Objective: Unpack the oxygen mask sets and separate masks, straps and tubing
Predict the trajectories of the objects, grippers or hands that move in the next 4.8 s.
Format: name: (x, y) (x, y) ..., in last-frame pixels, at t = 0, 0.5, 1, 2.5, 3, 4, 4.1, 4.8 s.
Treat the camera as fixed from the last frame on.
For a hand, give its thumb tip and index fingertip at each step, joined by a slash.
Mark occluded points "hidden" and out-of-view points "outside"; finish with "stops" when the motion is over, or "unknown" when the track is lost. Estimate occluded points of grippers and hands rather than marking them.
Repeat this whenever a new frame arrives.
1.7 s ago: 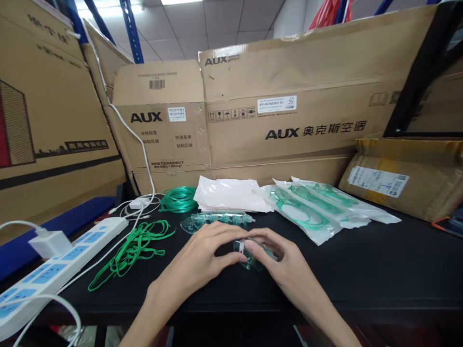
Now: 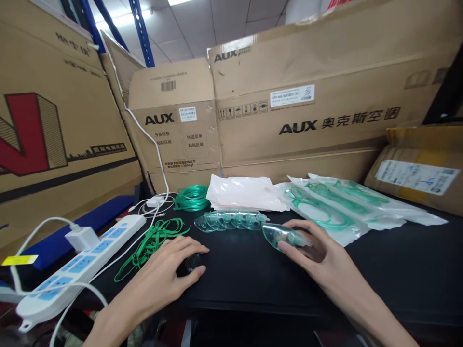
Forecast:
clear green oxygen mask: (284, 237) (271, 212) (267, 220) hidden hidden hidden hidden hidden
clear and white plastic pouch: (351, 203) (351, 203) (351, 203) (427, 157) (268, 143) (253, 171) (256, 170) (230, 172)
clear green oxygen mask: hidden hidden hidden hidden hidden (241, 160) (243, 159) (308, 158)
coiled green tubing: hidden hidden hidden hidden hidden (261, 170) (263, 169) (330, 161)
left hand: (200, 266)/(207, 253) (244, 214)/(246, 205) (243, 219)/(249, 210) unknown
right hand: (282, 239)/(285, 227) (272, 216)/(263, 203) (267, 221)/(254, 208) (426, 134)/(431, 129) (299, 151)/(280, 150) (283, 170)/(276, 176) (285, 169)/(277, 176) (358, 155)/(345, 161)

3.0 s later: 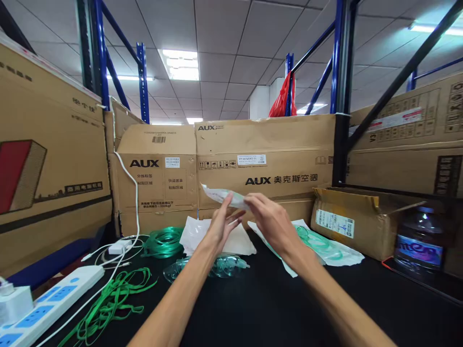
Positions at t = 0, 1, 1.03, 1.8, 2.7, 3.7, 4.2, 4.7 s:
clear and white plastic pouch: (231, 199) (221, 219) (223, 218) (204, 215) (220, 234) (215, 236) stops
clear green oxygen mask: hidden (212, 209) (214, 208) (261, 209) (247, 213) (222, 326) (230, 318) (230, 316)
coiled green tubing: hidden (227, 218) (229, 217) (275, 213) (266, 220) (234, 320) (237, 325) (234, 328)
green elastic strap: hidden hidden hidden hidden hidden (216, 314) (234, 310) (230, 311)
left hand: (233, 195)/(243, 202) (213, 210)/(212, 211) (215, 211)/(214, 211) (181, 211)/(178, 210) (219, 239)/(215, 233) (233, 340)/(231, 304) (237, 346)/(230, 315) (242, 319)/(230, 312)
right hand: (252, 207)/(240, 203) (243, 219)/(239, 224) (244, 219)/(240, 224) (289, 210)/(283, 214) (286, 213)/(281, 218) (236, 322)/(240, 331) (240, 315)/(242, 324) (241, 318)/(246, 330)

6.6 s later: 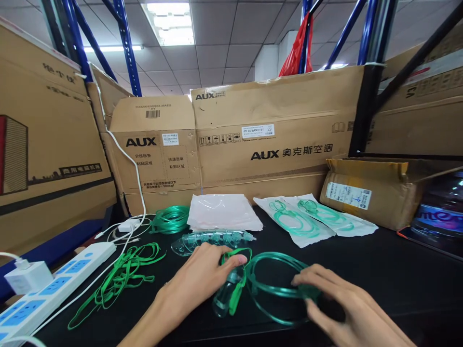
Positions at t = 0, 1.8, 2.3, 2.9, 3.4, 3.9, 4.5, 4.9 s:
clear green oxygen mask: (228, 289) (241, 292) (241, 292) (238, 283) (231, 266) (240, 264) (258, 250) (252, 256)
coiled green tubing: (281, 287) (182, 202) (168, 214) stops
green elastic strap: (237, 280) (241, 284) (241, 284) (241, 284) (231, 278) (230, 278) (237, 259) (243, 270)
left hand: (244, 255)/(236, 257) (179, 192)/(179, 195) (164, 198)/(162, 196) (227, 294)/(225, 292) (224, 250)/(233, 252) (230, 249)/(242, 251) (210, 266)/(218, 276) (235, 266)/(239, 257)
right hand: (303, 292)/(289, 283) (195, 185)/(194, 188) (188, 180)/(185, 176) (239, 265)/(233, 264) (258, 249)/(254, 233) (238, 265)/(236, 254) (256, 250)/(255, 242) (250, 256)/(246, 244)

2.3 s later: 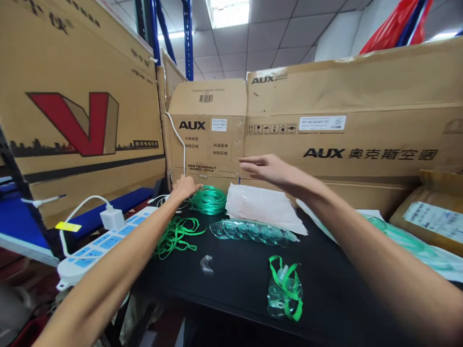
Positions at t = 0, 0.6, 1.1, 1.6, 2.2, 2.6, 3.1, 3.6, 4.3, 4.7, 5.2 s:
clear green oxygen mask: (284, 292) (280, 280) (280, 262) (293, 264) (312, 255) (305, 260) (298, 265) (304, 264) (304, 264) (309, 267) (319, 266)
green elastic strap: (285, 284) (285, 283) (280, 274) (281, 273) (286, 257) (294, 270) (292, 286) (283, 261) (285, 259) (283, 258) (289, 263)
left hand: (209, 180)/(206, 178) (270, 287)/(267, 285) (274, 244)/(284, 249) (286, 245)/(303, 251) (255, 255)/(261, 267) (289, 263)/(291, 255) (295, 274)/(287, 274) (275, 260)/(266, 258) (287, 248)/(286, 246) (285, 252)/(280, 255) (295, 263)/(295, 262)
right hand: (241, 165)/(236, 162) (286, 264)/(275, 260) (319, 254)/(309, 236) (291, 264)/(286, 252) (314, 254)/(308, 246) (306, 259)/(297, 244) (296, 266)/(289, 251) (301, 260)/(295, 255) (303, 267)/(299, 255) (306, 268)/(302, 257) (324, 264)/(312, 256)

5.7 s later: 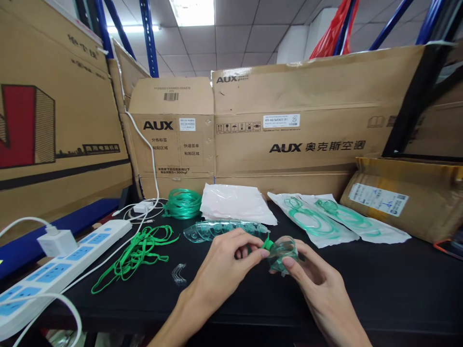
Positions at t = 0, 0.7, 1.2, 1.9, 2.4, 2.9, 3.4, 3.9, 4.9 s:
clear green oxygen mask: (283, 254) (283, 260) (310, 253) (291, 251) (306, 247) (295, 246) (278, 257) (264, 258) (259, 257)
green elastic strap: (266, 246) (253, 242) (245, 254) (257, 254) (257, 253) (182, 218) (153, 243) hidden hidden
metal nose clip: hidden hidden hidden hidden hidden hidden (272, 252) (256, 256) (252, 253)
left hand: (267, 251)/(266, 249) (245, 232)/(241, 238) (234, 219)/(231, 214) (261, 255)/(256, 268) (267, 256)/(261, 272) (177, 192)/(173, 202) (159, 225)/(152, 228) (256, 244)/(259, 263) (255, 251)/(261, 251)
right hand: (283, 257)/(277, 245) (285, 261)/(278, 255) (310, 252)/(306, 244) (290, 252)/(288, 246) (307, 245)/(306, 237) (291, 245)/(293, 239) (272, 258)/(264, 241) (268, 263)/(259, 243) (259, 256)/(255, 242)

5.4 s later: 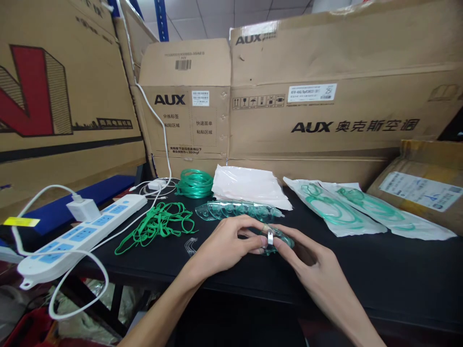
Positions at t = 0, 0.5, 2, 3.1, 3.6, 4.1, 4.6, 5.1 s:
clear green oxygen mask: (276, 241) (287, 240) (282, 252) (277, 242) (274, 242) (279, 235) (289, 204) (278, 213)
metal nose clip: (270, 238) (279, 233) (274, 240) (255, 225) (199, 245) (193, 243) hidden hidden
left hand: (272, 242)/(274, 238) (279, 237)/(273, 232) (281, 250)/(287, 238) (257, 231)/(261, 218) (211, 250)/(201, 251) (209, 247)/(212, 235) (264, 210)/(265, 201) (261, 211)/(262, 203)
right hand: (274, 239)/(269, 226) (282, 235)/(280, 226) (279, 237)/(272, 229) (274, 241)/(271, 228) (275, 241)/(270, 228) (279, 234)/(277, 225) (288, 203)/(288, 197) (281, 218)/(275, 206)

